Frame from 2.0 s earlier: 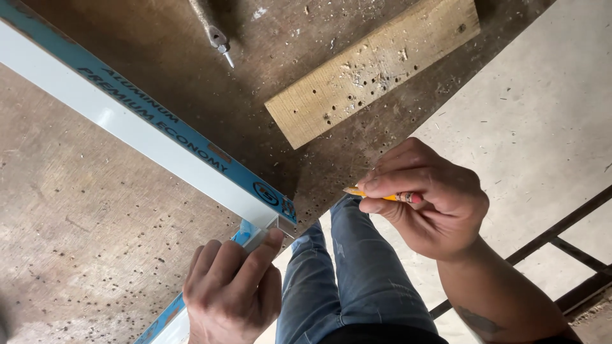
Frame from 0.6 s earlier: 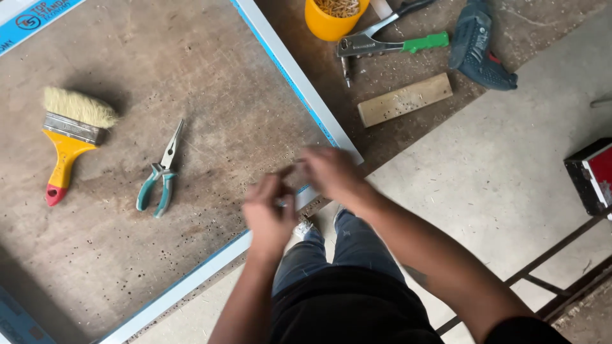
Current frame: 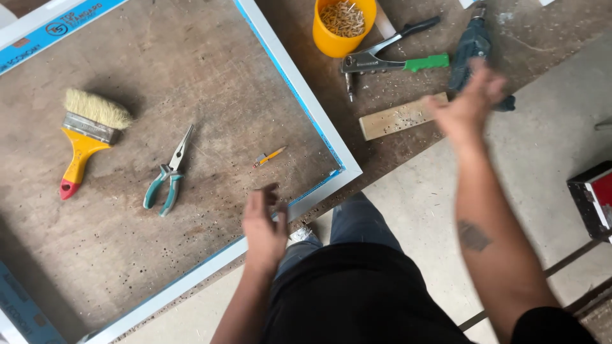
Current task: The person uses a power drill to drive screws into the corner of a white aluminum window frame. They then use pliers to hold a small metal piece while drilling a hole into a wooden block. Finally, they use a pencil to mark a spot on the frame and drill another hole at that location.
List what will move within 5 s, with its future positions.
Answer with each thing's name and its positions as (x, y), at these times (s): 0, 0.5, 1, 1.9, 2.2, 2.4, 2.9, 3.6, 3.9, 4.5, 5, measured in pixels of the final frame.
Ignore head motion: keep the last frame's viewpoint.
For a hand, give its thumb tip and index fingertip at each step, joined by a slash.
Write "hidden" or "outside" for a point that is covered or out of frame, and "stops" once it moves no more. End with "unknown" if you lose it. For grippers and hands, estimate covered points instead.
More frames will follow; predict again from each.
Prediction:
dark teal power drill: (472, 55) (473, 34) (538, 101) (415, 197) (417, 200) (416, 202) (412, 203) (394, 193) (388, 186) (383, 182) (391, 188)
left hand: (280, 207)/(276, 185) (345, 182)/(331, 181) (352, 183)/(335, 178) (362, 180)/(337, 182) (361, 179)/(338, 182) (360, 178)/(338, 180) (360, 178)/(338, 180) (354, 185)/(341, 183) (340, 181)/(341, 184) stops
right hand: (405, 107)/(444, 68) (443, 87)/(493, 32) (546, 149)/(537, 121) (434, 245)/(432, 193) (438, 230)/(435, 197) (440, 227)/(437, 197) (435, 223)/(435, 196) (411, 235)/(418, 185) (398, 231)/(409, 178) (395, 238)/(402, 172) (416, 241)/(407, 177)

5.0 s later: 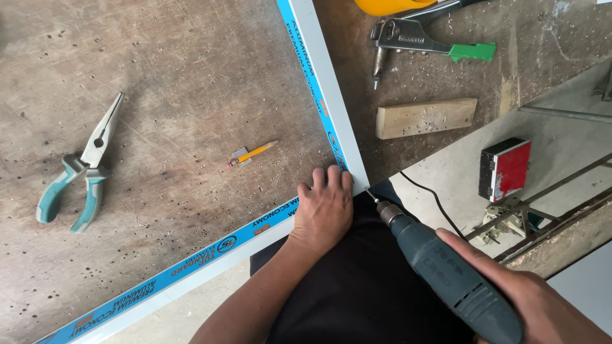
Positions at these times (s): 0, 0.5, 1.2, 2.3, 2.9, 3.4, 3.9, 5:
dark teal power drill: (446, 270) (447, 271) (430, 270) (474, 294) (453, 277) (448, 274) (447, 274) (445, 268)
left hand: (342, 189)/(341, 191) (342, 189)/(341, 191) (343, 190)/(342, 191) (431, 217)/(438, 229) (369, 189)/(337, 185) (366, 188)/(338, 185) (366, 188)/(339, 186) (347, 192)/(341, 188)
right hand: (455, 327)/(437, 221) (450, 321)/(439, 223) (430, 324)/(424, 223) (502, 317)/(470, 248) (468, 296)/(451, 235) (464, 296)/(446, 233) (463, 291)/(446, 235) (457, 324)/(433, 215)

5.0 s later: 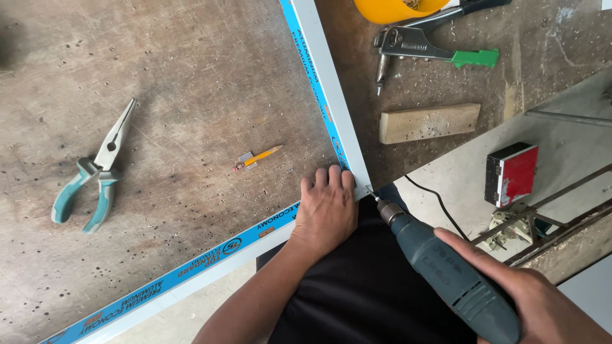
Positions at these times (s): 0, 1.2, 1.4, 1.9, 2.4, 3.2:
dark teal power drill: (447, 272) (459, 299) (461, 304) (536, 184) (558, 54) (580, 47)
small metal angle bracket: (247, 160) (247, 160) (247, 160) (247, 160) (247, 160) (240, 178)
green-handled rivet gun: (427, 49) (427, 49) (427, 49) (427, 49) (427, 49) (415, 44)
left hand: (350, 196)/(345, 192) (382, 210)/(375, 176) (439, 236)/(471, 234) (399, 163)/(403, 147) (247, 173)/(224, 144) (249, 174)/(245, 178)

